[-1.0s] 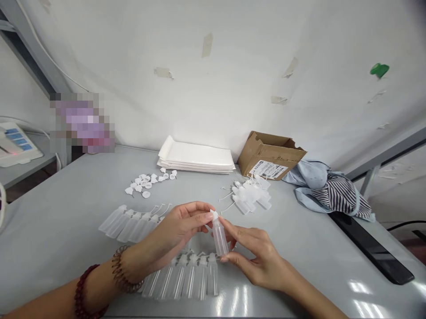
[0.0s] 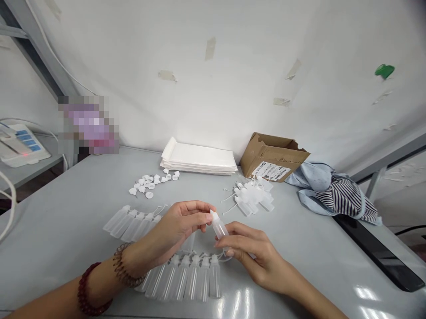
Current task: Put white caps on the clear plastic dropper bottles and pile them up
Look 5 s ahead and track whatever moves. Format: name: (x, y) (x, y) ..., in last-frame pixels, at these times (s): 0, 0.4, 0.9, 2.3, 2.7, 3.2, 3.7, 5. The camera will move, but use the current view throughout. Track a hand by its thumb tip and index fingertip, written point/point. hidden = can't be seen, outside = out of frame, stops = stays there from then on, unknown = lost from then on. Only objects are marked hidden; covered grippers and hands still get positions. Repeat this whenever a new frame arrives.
clear plastic dropper bottle: (221, 231) (221, 232) (224, 245) (232, 233) (233, 238) (233, 235) stops
white needle cap: (214, 216) (214, 219) (216, 225) (220, 231) (219, 236) stops
left hand: (215, 215)/(218, 215) (218, 220)/(216, 218) (218, 226)/(214, 217) (219, 235)/(220, 238) (222, 229)/(210, 255) (224, 241)/(207, 259) (224, 242)/(207, 255) (220, 245)/(203, 256)
right hand: (230, 249)/(214, 250) (228, 248)/(217, 255) (233, 257)/(227, 260) (238, 231)/(229, 241) (233, 245)/(225, 237) (233, 236)/(228, 234) (230, 226)/(230, 231) (227, 230)/(224, 235)

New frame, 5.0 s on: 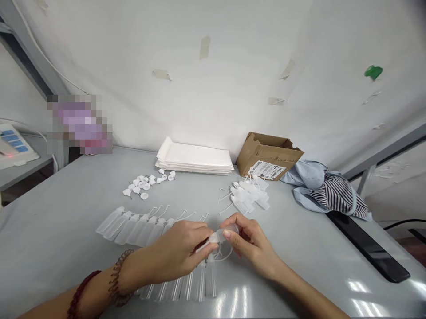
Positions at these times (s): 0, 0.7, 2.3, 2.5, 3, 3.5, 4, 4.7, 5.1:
clear plastic dropper bottle: (227, 232) (226, 233) (266, 187) (260, 187) (262, 188) hidden hidden hidden hidden
clear plastic dropper bottle: (211, 278) (211, 278) (211, 278) (211, 278) (211, 278) (211, 278) (212, 278) (221, 258) (225, 244)
white needle cap: hidden hidden hidden hidden hidden hidden hidden (149, 193) (171, 193)
left hand: (217, 245)/(199, 256) (216, 243)/(196, 254) (137, 193)/(146, 190) (140, 194)/(148, 192) (144, 195)/(150, 195) (148, 193)/(150, 194) (148, 193)/(149, 192) (148, 194)/(142, 199) (177, 195)/(167, 200)
right hand: (223, 230)/(221, 235) (222, 233)/(219, 234) (264, 188)/(273, 195) (258, 190)/(265, 195) (258, 188)/(269, 197) (217, 305)/(213, 252) outside/(205, 254) (222, 283)/(210, 234) (225, 269)/(216, 219)

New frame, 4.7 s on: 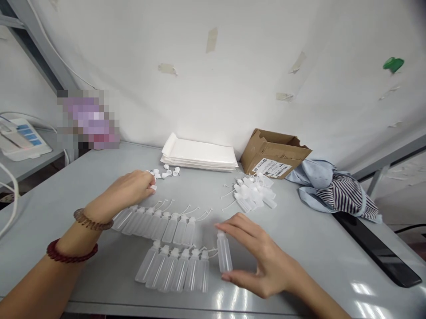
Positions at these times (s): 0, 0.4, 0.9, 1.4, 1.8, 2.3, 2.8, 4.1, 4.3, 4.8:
clear plastic dropper bottle: (224, 253) (228, 239) (232, 245) (229, 243) (231, 241) (230, 232) (227, 225) (227, 221) (225, 223) (226, 227)
white needle cap: (154, 187) (175, 188) (205, 230) (209, 233) (210, 235) (210, 231) (209, 225) (212, 217) (210, 218) (212, 222)
left hand: (153, 188)/(147, 193) (181, 190)/(171, 195) (211, 241)/(201, 233) (217, 246)/(210, 236) (218, 249)/(214, 239) (219, 243)/(218, 237) (218, 232)/(213, 236) (217, 222)/(215, 224) (217, 221)/(215, 223) (209, 222)/(217, 224)
right hand: (225, 276)/(213, 228) (228, 263)/(220, 214) (241, 264)/(217, 223) (246, 255)/(215, 228) (248, 245)/(218, 231) (243, 228)/(221, 227) (236, 230)/(228, 219) (231, 216)/(227, 235) (230, 223)/(224, 232) (230, 215)/(230, 245)

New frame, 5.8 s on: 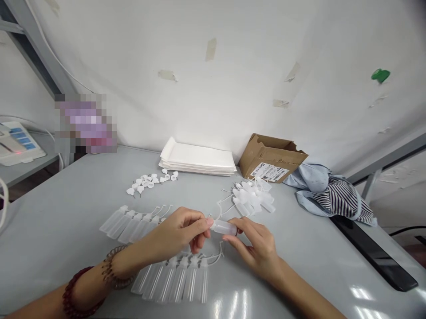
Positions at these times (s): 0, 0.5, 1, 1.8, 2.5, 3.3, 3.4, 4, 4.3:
white needle cap: (210, 222) (210, 227) (212, 228) (212, 233) (214, 232) (212, 231) (212, 232) (214, 231) (211, 223)
left hand: (214, 223)/(209, 242) (215, 224)/(209, 250) (213, 233)/(211, 242) (218, 226)/(208, 252) (219, 226)/(211, 259) (215, 234)/(200, 252) (213, 236)/(199, 250) (212, 235)/(218, 236) (214, 228)/(210, 235)
right hand: (228, 236)/(228, 230) (232, 232)/(229, 235) (232, 221)/(237, 245) (239, 232)/(233, 239) (241, 233)/(231, 229) (233, 225)/(229, 232) (234, 225)/(229, 233) (234, 220)/(233, 231) (232, 220)/(228, 227)

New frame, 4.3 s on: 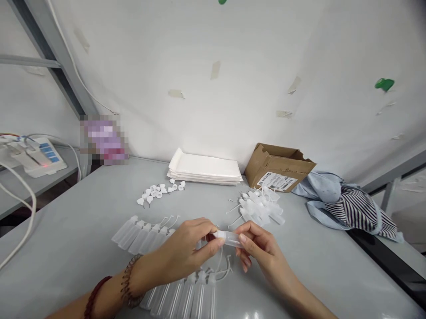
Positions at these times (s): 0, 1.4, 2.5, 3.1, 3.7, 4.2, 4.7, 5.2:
clear plastic dropper bottle: (232, 239) (232, 248) (233, 256) (273, 201) (261, 207) hidden hidden hidden
white needle cap: (219, 235) (224, 243) (224, 250) hidden hidden hidden hidden hidden
clear plastic dropper bottle: (210, 299) (210, 299) (210, 299) (210, 299) (210, 299) (210, 299) (212, 296) (230, 268)
white needle cap: hidden hidden hidden hidden (143, 198) (155, 191) (185, 198) (202, 226)
left hand: (222, 240)/(218, 247) (210, 235)/(225, 237) (224, 252)/(225, 258) (164, 182)/(164, 183) (145, 201)/(140, 206) (156, 191)/(156, 195) (186, 201)/(189, 201) (200, 230)/(204, 227)
right hand: (240, 232)/(235, 239) (231, 245)/(234, 249) (228, 258)/(230, 259) (268, 198)/(273, 207) (258, 208)/(263, 210) outside/(211, 267) outside/(212, 278) (226, 298)/(222, 249)

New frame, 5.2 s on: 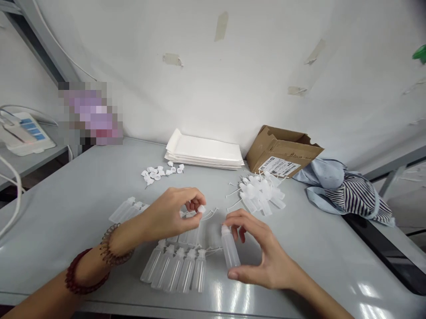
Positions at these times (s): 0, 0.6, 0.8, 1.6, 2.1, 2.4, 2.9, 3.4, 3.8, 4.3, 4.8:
clear plastic dropper bottle: (230, 249) (233, 233) (232, 226) (228, 229) (232, 228) (231, 226) (230, 226) (232, 234) stops
white needle cap: (202, 209) (213, 230) (214, 228) (215, 223) (216, 221) (213, 218) (216, 220) (219, 230) stops
left hand: (200, 212)/(203, 210) (208, 235)/(217, 230) (208, 232)/(217, 231) (216, 228)/(218, 227) (216, 230)/(227, 215) (222, 225)/(220, 219) (221, 227)/(221, 221) (221, 235)/(223, 238) (224, 227)/(226, 227) (221, 236)/(226, 229) (224, 232)/(223, 232)
right hand: (226, 277)/(223, 231) (246, 233)/(217, 229) (243, 218)/(219, 226) (231, 224)/(223, 232) (234, 217)/(226, 234) (234, 217)/(223, 231) (232, 220)/(221, 228) (231, 223)/(231, 244) (232, 221)/(224, 240) (232, 221)/(232, 243) (232, 221)/(238, 244)

